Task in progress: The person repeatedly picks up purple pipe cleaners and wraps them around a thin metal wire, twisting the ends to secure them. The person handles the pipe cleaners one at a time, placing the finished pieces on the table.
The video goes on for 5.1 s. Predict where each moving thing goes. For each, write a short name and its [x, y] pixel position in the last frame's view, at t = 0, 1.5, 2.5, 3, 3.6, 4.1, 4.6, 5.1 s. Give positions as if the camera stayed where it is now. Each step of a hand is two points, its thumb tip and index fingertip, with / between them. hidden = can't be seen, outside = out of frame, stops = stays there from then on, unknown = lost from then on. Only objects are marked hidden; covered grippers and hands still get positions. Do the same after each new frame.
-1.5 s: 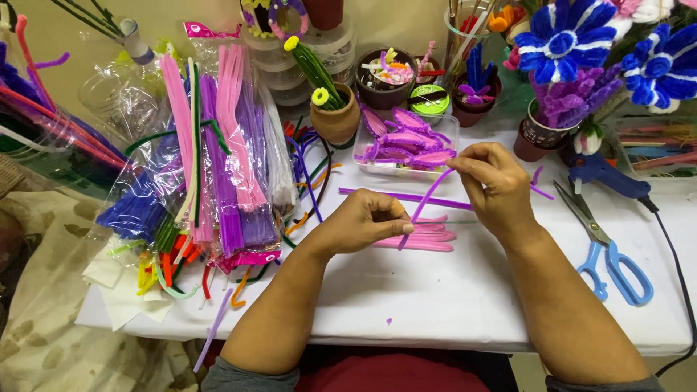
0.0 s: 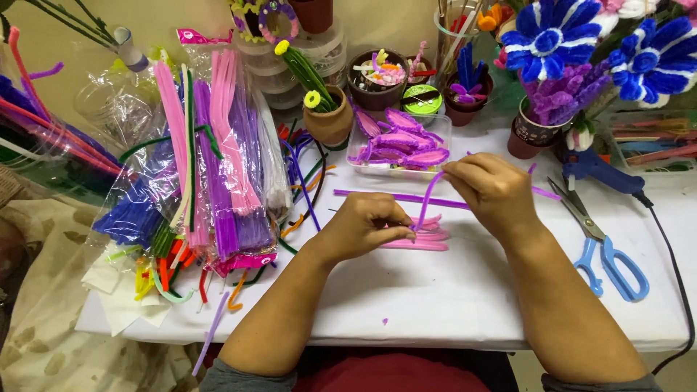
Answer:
purple pipe cleaner: [429, 194] [399, 212] [423, 212] [406, 215] [406, 210] [421, 198] [425, 205] [406, 209]
thin metal wire: hidden hidden [420, 226] [412, 192] [415, 193] [407, 212] [419, 216] [405, 195]
left hand: [415, 232]/[412, 225] [372, 187]/[371, 196] [397, 227]/[401, 225] [384, 197]/[389, 195] [391, 201]/[398, 193] [400, 214]/[414, 196] [393, 216]/[396, 222] [375, 201]/[394, 200]
right hand: [445, 167]/[444, 171] [418, 230]/[411, 230] [431, 198]/[427, 201] [425, 236]/[417, 239] [413, 228]/[412, 232] [427, 192]/[423, 189] [432, 191]/[429, 188] [417, 217]/[408, 213]

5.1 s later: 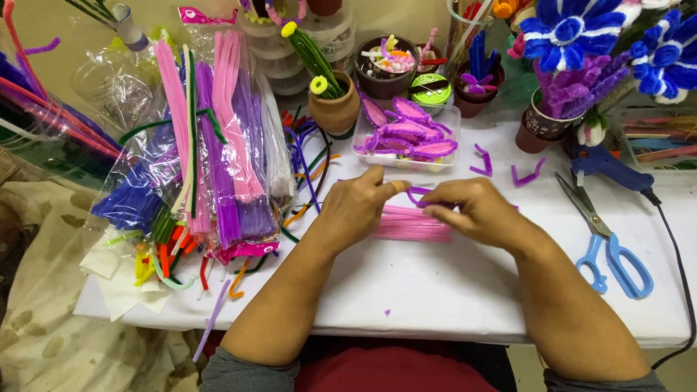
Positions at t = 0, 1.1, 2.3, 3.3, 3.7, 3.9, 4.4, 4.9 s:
purple pipe cleaner: [415, 200] [418, 199] [420, 195] [421, 186] [435, 199] [422, 179] [429, 184] [435, 199]
thin metal wire: [415, 186] [417, 184] [418, 183] [416, 183] [426, 210] [413, 179] [420, 186] [425, 205]
left hand: [384, 192]/[403, 191] [380, 189]/[403, 193] [384, 189]/[410, 189] [394, 196]/[388, 209] [395, 209]/[400, 218] [389, 188]/[394, 195] [400, 199]/[405, 205] [394, 209]/[412, 209]
right hand: [425, 209]/[416, 205] [428, 217]/[420, 215] [432, 211]/[423, 210] [432, 198]/[425, 196] [444, 178]/[438, 177] [432, 199]/[425, 196] [439, 183]/[434, 182] [445, 178]/[440, 177]

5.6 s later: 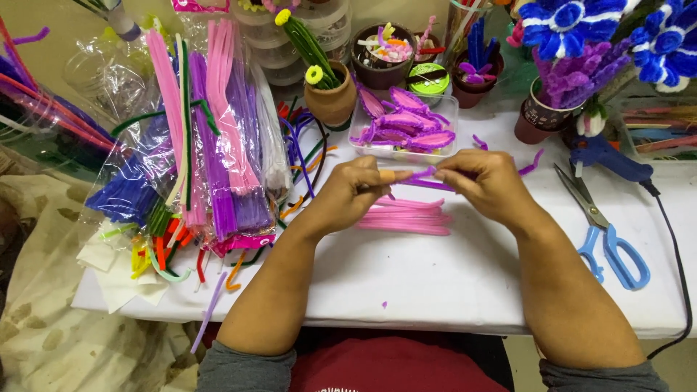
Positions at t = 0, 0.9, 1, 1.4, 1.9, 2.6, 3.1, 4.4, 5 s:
purple pipe cleaner: [426, 172] [419, 171] [421, 183] [421, 165] [429, 185] [427, 193] [415, 155] [418, 172] [434, 171]
thin metal wire: [415, 176] [409, 172] [411, 182] [412, 167] [420, 186] [418, 195] [408, 158] [408, 174] [415, 177]
left hand: [393, 185]/[397, 188] [381, 183]/[386, 194] [380, 189]/[381, 200] [390, 179]/[394, 187] [392, 194]/[393, 202] [389, 199]/[400, 201] [389, 176]/[399, 167] [388, 180]/[392, 187] [402, 185]/[411, 176]
right hand: [440, 171]/[433, 170] [436, 190]/[425, 185] [442, 181]/[432, 179] [435, 177]/[431, 175] [446, 172]/[442, 170] [439, 179]/[436, 173] [428, 170]/[422, 165] [434, 171]/[431, 164] [447, 155]/[443, 160]

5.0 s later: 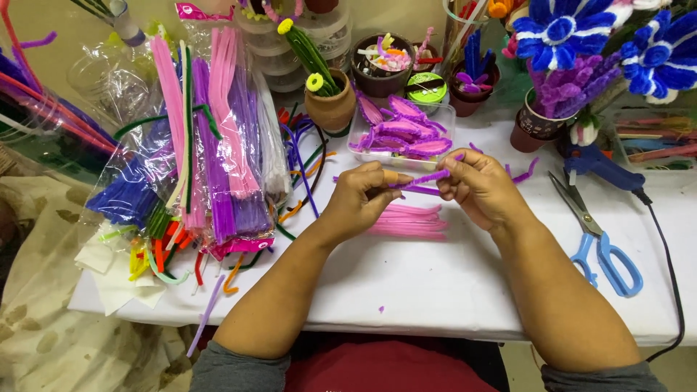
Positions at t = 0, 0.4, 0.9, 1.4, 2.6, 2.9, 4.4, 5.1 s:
purple pipe cleaner: [432, 176] [424, 169] [417, 175] [415, 188] [411, 186] [433, 188] [497, 177] [497, 177]
thin metal wire: [414, 182] [407, 180] [394, 183] [367, 199] [378, 190] [397, 190] [359, 157] [377, 159]
left hand: [401, 190]/[410, 181] [406, 190]/[413, 175] [396, 189]/[395, 187] [400, 194]/[397, 193] [400, 182]/[393, 194] [400, 184]/[394, 197] [360, 160]/[359, 162] [367, 169]/[365, 170]
right hand: [445, 161]/[441, 166] [442, 161]/[435, 160] [441, 165]/[439, 161] [429, 187]/[428, 184] [421, 186]/[422, 185] [439, 186]/[447, 188] [431, 193]/[426, 188] [434, 195]/[430, 190]

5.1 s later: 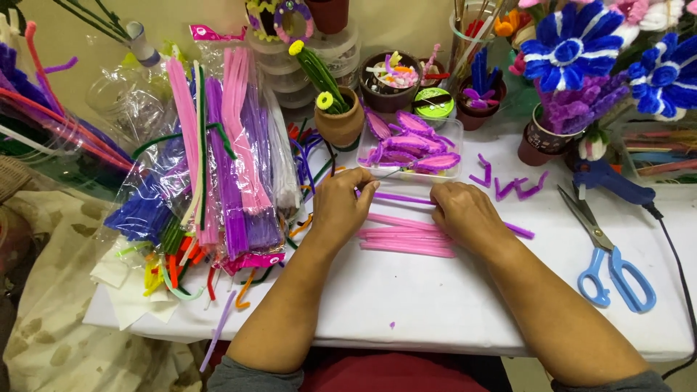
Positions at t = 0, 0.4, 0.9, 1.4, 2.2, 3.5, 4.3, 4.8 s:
thin metal wire: [386, 175] [388, 188] [394, 188] [382, 176] [366, 171] [368, 170] [431, 230] [436, 246]
purple pipe cleaner: [433, 201] [433, 207] [429, 215] [435, 212] [449, 205] [466, 182] [505, 178] [492, 184]
purple pipe cleaner: [430, 204] [431, 209] [423, 218] [428, 217] [439, 210] [427, 227] stops
left hand: [375, 185]/[374, 186] [383, 193]/[383, 193] [384, 195]/[387, 194] [371, 184]/[373, 183] [364, 185]/[360, 174] [359, 180]/[367, 173] [401, 222]/[400, 229] [406, 240]/[401, 242]
right hand: [442, 209]/[438, 204] [436, 211]/[432, 207] [430, 213]/[422, 208] [427, 210]/[417, 202] [425, 202]/[419, 200] [453, 172]/[443, 171] [440, 203]/[435, 214] [429, 218]/[423, 227]

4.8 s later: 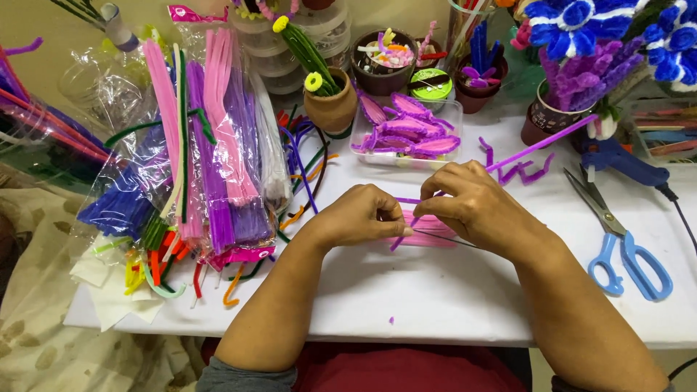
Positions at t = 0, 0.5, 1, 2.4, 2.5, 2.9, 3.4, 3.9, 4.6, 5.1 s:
thin metal wire: [436, 236] [437, 226] [429, 160] [447, 227] [439, 225] [412, 198] [423, 174] [413, 194] [407, 189] [409, 202]
purple pipe cleaner: [495, 167] [478, 182] [482, 191] [443, 192] [449, 190] [455, 201] [432, 211] [423, 192] [415, 199] [421, 190]
left hand: [403, 231]/[398, 233] [411, 226]/[411, 224] [405, 180]/[397, 178] [409, 220]/[405, 215] [412, 220]/[412, 215] [396, 194]/[396, 193] [392, 181]/[394, 177] [406, 201]/[406, 194] [398, 197]/[409, 163] [401, 211]/[414, 182]
right hand: [428, 206]/[421, 216] [422, 189]/[417, 192] [417, 194]/[411, 190] [427, 191]/[426, 189] [429, 191]/[427, 190] [427, 205]/[417, 205] [414, 220]/[408, 217] [422, 197]/[417, 195] [421, 207]/[415, 203] [428, 190]/[424, 188]

